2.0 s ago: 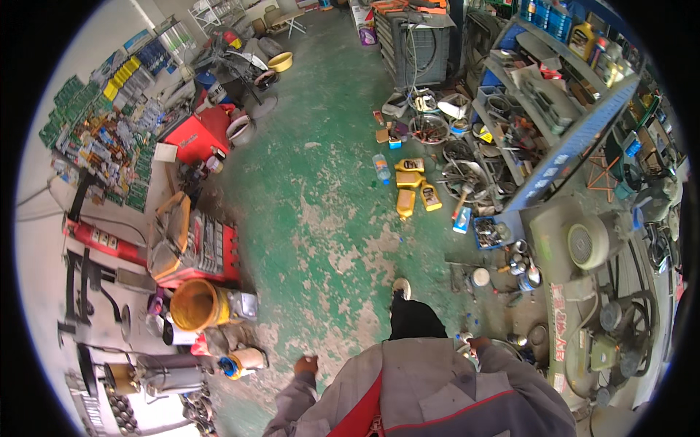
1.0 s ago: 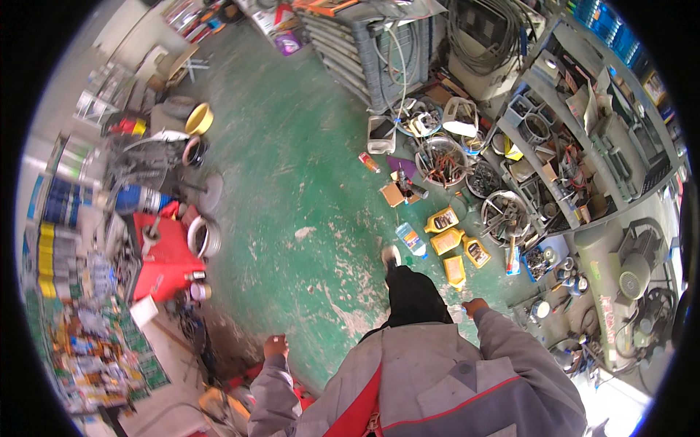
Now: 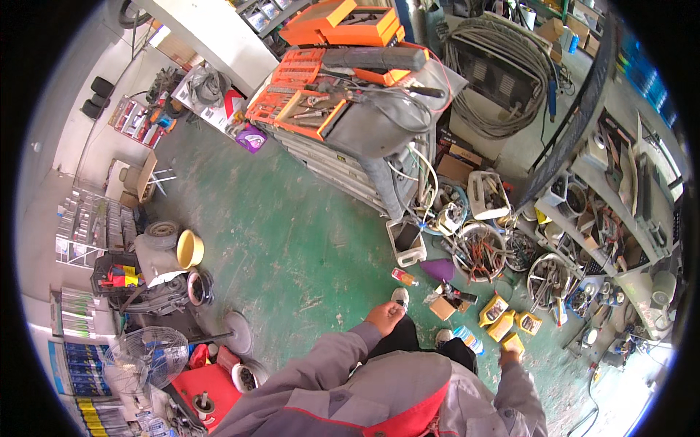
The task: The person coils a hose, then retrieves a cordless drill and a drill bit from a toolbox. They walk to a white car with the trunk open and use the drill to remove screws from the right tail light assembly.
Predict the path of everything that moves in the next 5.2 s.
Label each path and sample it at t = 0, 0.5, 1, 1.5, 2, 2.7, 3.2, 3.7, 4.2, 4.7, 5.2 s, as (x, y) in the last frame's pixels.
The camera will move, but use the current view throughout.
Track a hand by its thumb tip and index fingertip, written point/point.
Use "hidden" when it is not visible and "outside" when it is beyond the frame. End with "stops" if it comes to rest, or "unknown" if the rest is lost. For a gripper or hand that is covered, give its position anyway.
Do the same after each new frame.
black and red cordless drill: (456, 295) (456, 295) (456, 295) (453, 293) (436, 323) (427, 323) stops
left hand: (401, 312)/(400, 312) (417, 297)/(414, 297) (431, 323)/(429, 327) (435, 318)/(434, 317) (436, 319)/(433, 322) (428, 317)/(423, 318) stops
right hand: (498, 355)/(497, 351) (466, 332)/(467, 334) (459, 320)/(469, 314) (462, 307)/(467, 303) (447, 331)/(443, 332) (449, 310)/(455, 307) (447, 309)/(455, 308) (441, 320)/(450, 317) (443, 311)/(455, 302) (445, 296)/(453, 296) (444, 292)/(449, 301)

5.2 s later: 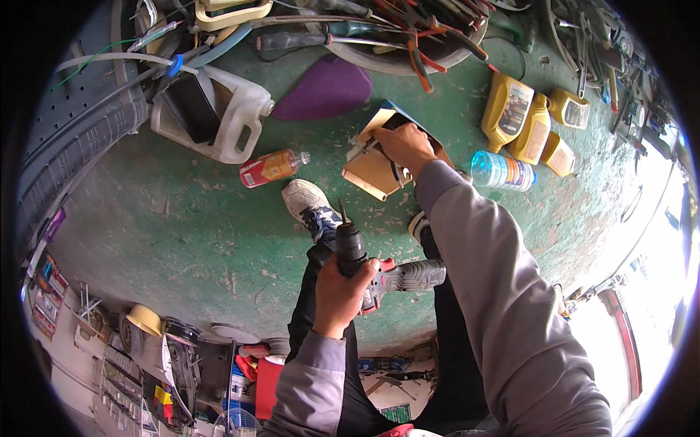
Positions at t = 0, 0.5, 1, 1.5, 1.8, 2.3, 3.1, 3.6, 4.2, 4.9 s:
black and red cordless drill: (382, 276) (383, 277) (387, 272) (409, 280) (416, 285) (402, 262) (386, 266) (386, 263) (391, 340) outside
small blue cardboard box: (385, 154) (385, 154) (385, 154) (385, 154) (385, 154) (385, 154) (385, 154) (386, 157) (489, 237) hidden
metal locking pliers: hidden hidden (423, 160) (445, 193) (438, 247) outside hidden hidden hidden hidden
silver combination wrench: hidden hidden hidden (402, 173) (409, 238) (405, 235) hidden hidden hidden hidden
left hand: (375, 265)/(364, 251) (377, 262)/(364, 260) (381, 257)/(370, 255) (404, 271)/(390, 239) (408, 278)/(398, 233) (384, 261)/(373, 228) (378, 262)/(368, 244) (377, 257)/(366, 241) (378, 338)/(369, 315) outside
right hand: (376, 133)/(400, 136) (386, 126)/(379, 133) (408, 157)/(407, 168) (426, 210)/(430, 220) (422, 254)/(419, 261) (459, 41)/(472, 40) (397, 149)/(404, 143) (388, 178)/(404, 166) (469, 272)/(469, 245) unknown

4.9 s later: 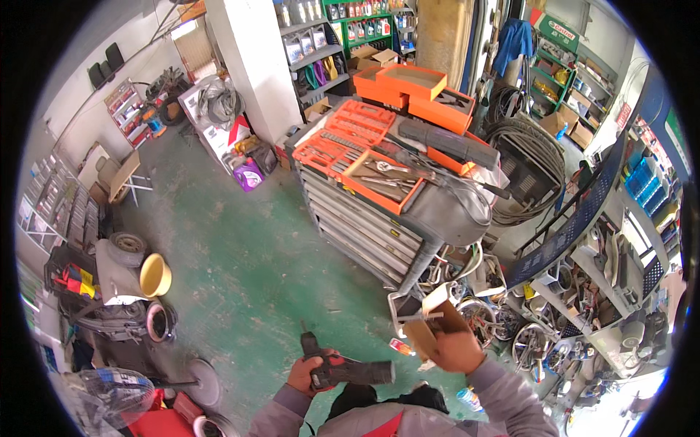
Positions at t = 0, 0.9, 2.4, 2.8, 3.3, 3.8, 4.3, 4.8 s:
black and red cordless drill: (336, 370) (266, 241) (353, 178) (326, 178) (323, 174) (305, 172) (308, 176) (301, 180)
small blue cardboard box: (435, 326) (387, 173) (437, 138) (413, 139) (362, 106) (421, 123) (426, 415) (426, 415)
left hand: (319, 359)/(331, 351) (242, 235)/(259, 235) (345, 160)/(360, 170) (318, 156)/(337, 165) (312, 154)/(332, 163) (298, 153)/(322, 158) (298, 158)/(319, 163) (290, 161)/(311, 168)
right hand: (433, 353)/(444, 345) (393, 177)/(394, 181) (447, 153)/(442, 155) (442, 128)/(435, 134) (378, 150)/(402, 121) (446, 144)/(453, 142) (473, 227)/(487, 226) (377, 189)/(380, 191)

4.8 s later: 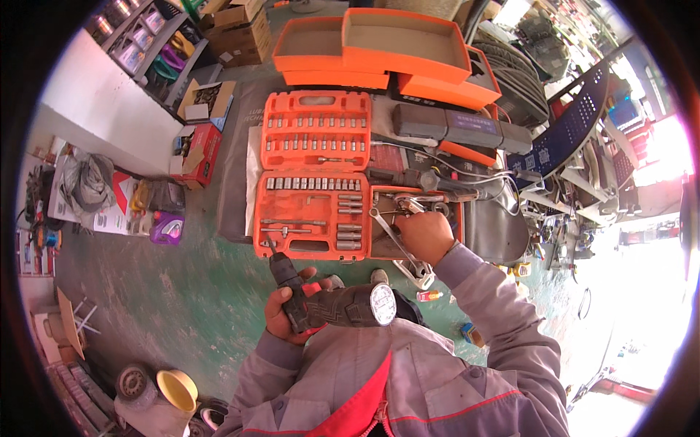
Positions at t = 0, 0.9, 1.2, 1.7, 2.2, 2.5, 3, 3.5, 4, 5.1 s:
black and red cordless drill: (324, 306) (313, 309) (311, 309) (314, 313) (318, 318) (331, 318) (369, 334) (484, 385) (521, 409) (585, 386)
small silver socket: hidden hidden hidden hidden (427, 222) (410, 260) (438, 259) (536, 368) (554, 407) (596, 390)
left hand: (283, 290)/(311, 270) (273, 294)/(298, 276) (273, 296)/(298, 277) (274, 299)/(300, 281) (278, 307)/(300, 283) (305, 307)/(316, 276) (351, 323)/(357, 293) (483, 385)/(487, 368) (522, 411)/(525, 401) (582, 390)/(586, 384)
right hand: (406, 234)/(406, 231) (422, 225)/(422, 224) (424, 228)/(425, 224) (428, 226)/(429, 221) (418, 228)/(418, 222) (403, 259)/(403, 251) (439, 259)/(441, 253) (545, 366)/(539, 361) (556, 408)/(555, 405) (597, 391)/(596, 391)

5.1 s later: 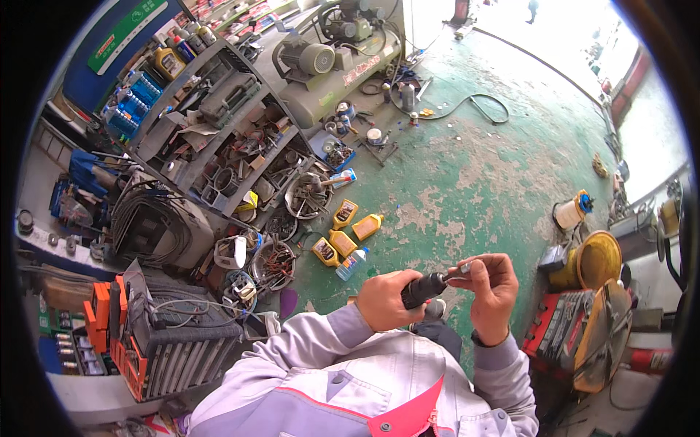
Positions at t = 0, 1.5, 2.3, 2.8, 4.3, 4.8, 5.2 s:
black and red cordless drill: (422, 293) (445, 89) (328, 140) (294, 127) (218, 146) (283, 163) (310, 176)
small silver socket: (465, 268) (443, 56) (321, 103) (290, 92) hidden (289, 132) (322, 144)
left hand: (423, 306)/(423, 285) (454, 96)/(437, 90) (341, 147)/(321, 145) (305, 131)/(288, 130) (219, 144)/(223, 147) (200, 146)/(200, 154) (193, 149)/(196, 157)
right hand: (476, 262)/(475, 262) (438, 50)/(442, 51) (318, 94)/(325, 97) (290, 85)/(292, 89) (232, 158)/(229, 132) (294, 176)/(302, 161) (318, 194)/(331, 181)

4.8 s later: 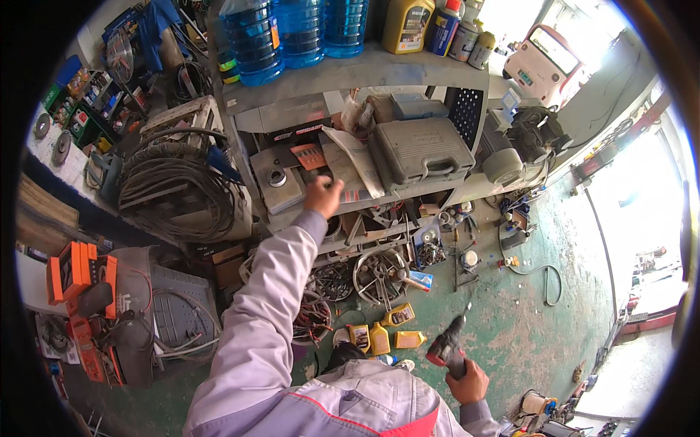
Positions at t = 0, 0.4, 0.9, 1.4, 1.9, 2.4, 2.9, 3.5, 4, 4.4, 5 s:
black and red cordless drill: (447, 349) (455, 374) (449, 361) (440, 217) (403, 148) stops
small silver socket: (469, 306) (480, 339) (469, 324) (449, 167) hidden hidden hidden hidden hidden hidden hidden
orange blister pack of small bulbs: (310, 156) (308, 153) (309, 162) (312, 192) (271, 216) (350, 207) (479, 252) (510, 311) (490, 358) (485, 361) (467, 345)
left hand: (340, 182)/(329, 183) (317, 157)/(311, 165) (286, 187)/(291, 180) (281, 238)/(298, 221) (254, 267)/(267, 246) (311, 255)/(327, 237) (428, 266)/(431, 247) (458, 288)/(470, 285) (451, 306)/(494, 309) (443, 310)/(490, 316) (433, 307)/(465, 301)
right hand: (449, 375)/(463, 362) (451, 399)/(467, 391) (448, 386)/(464, 375) (452, 245)/(462, 225) (415, 169)/(422, 152) (397, 218)/(386, 208) (484, 264)/(472, 258) (497, 321)/(501, 313) (454, 372)/(466, 359) (457, 365)/(468, 364) (467, 338)/(472, 345)

